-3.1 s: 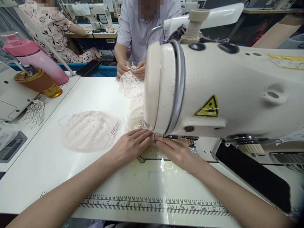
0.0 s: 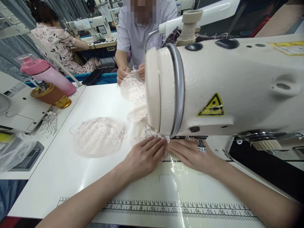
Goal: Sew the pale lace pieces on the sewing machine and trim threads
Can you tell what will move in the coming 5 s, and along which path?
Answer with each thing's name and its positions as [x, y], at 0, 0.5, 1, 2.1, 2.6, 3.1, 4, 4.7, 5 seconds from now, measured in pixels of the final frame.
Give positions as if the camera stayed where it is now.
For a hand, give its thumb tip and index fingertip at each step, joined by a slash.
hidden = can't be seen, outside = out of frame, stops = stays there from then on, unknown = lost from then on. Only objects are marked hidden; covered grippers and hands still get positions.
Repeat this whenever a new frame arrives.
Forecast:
pale pink lace piece: [152, 135] [150, 134] [150, 132] [145, 125] [144, 124] [143, 124] [143, 119] [140, 121] [140, 121]
left hand: [161, 153]/[167, 146] [154, 146]/[158, 145] [155, 147]/[160, 139] [157, 148]/[164, 139] [157, 149]/[163, 137] [156, 147]/[162, 135] [157, 145]/[156, 137] [109, 141]/[112, 142] [106, 136]/[104, 139]

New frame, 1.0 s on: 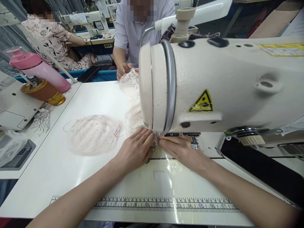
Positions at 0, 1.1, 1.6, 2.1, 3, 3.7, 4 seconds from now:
pale pink lace piece: [145, 130] [141, 124] [140, 122] [139, 122] [139, 117] [135, 119] [135, 119]
left hand: [150, 144]/[155, 137] [152, 146]/[159, 137] [152, 146]/[158, 135] [151, 145]/[157, 133] [152, 143]/[152, 135] [104, 139]/[107, 140] [100, 134]/[99, 137]
right hand: [165, 143]/[158, 145] [169, 139]/[161, 133] [163, 144]/[160, 138] [162, 144]/[158, 135] unknown

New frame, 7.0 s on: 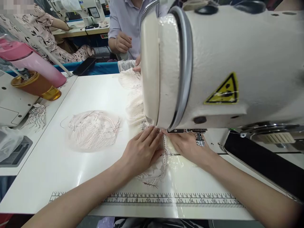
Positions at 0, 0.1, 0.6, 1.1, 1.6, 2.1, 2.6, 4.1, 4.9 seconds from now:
pale pink lace piece: [153, 160] [153, 160] [153, 160] [152, 149] [160, 144] [154, 141] [154, 140] [148, 136] [152, 137]
left hand: [164, 149]/[163, 133] [164, 149]/[163, 133] [164, 148]/[163, 131] [164, 187]/[162, 177] [158, 159]/[157, 152] [157, 150]/[159, 154] [152, 155]/[162, 152] [146, 149]/[154, 144] [150, 146]/[161, 132]
right hand: [170, 135]/[162, 130] [170, 136]/[161, 130] [172, 135]/[163, 129] [177, 147]/[172, 156] [169, 155]/[171, 156] [169, 153]/[166, 152] [170, 150]/[165, 152] [166, 146]/[156, 146] [169, 139]/[162, 141]

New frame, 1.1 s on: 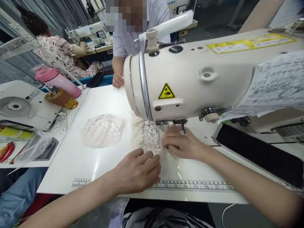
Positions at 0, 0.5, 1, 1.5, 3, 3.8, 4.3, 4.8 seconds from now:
pale pink lace piece: [149, 141] [153, 135] [151, 135] [151, 135] [147, 132] [150, 133] [149, 130] [146, 126]
left hand: [160, 171]/[159, 164] [153, 147]/[153, 143] [154, 143]/[157, 146] [150, 147]/[159, 144] [146, 143]/[152, 138] [149, 141]/[157, 128] [153, 140]/[160, 129] [154, 139]/[162, 131]
right hand: [171, 140]/[168, 148] [164, 146]/[166, 147] [164, 144]/[162, 145] [165, 142]/[161, 144] [163, 140]/[154, 140] [165, 134]/[159, 136] unknown

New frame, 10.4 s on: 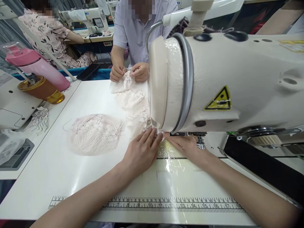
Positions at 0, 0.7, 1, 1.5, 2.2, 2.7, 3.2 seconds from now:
pale pink lace piece: [95, 134] [95, 134] [95, 134] [95, 134] [95, 134] [94, 130] [31, 124]
left hand: [157, 145]/[161, 134] [157, 146]/[161, 136] [158, 144]/[159, 134] [159, 143]/[160, 134] [160, 145]/[159, 131] [103, 136]/[105, 135] [23, 117]/[54, 113]
right hand: [167, 139]/[163, 137] [167, 144]/[163, 137] [165, 146]/[161, 135] [164, 143]/[163, 132] [172, 136]/[168, 135] unknown

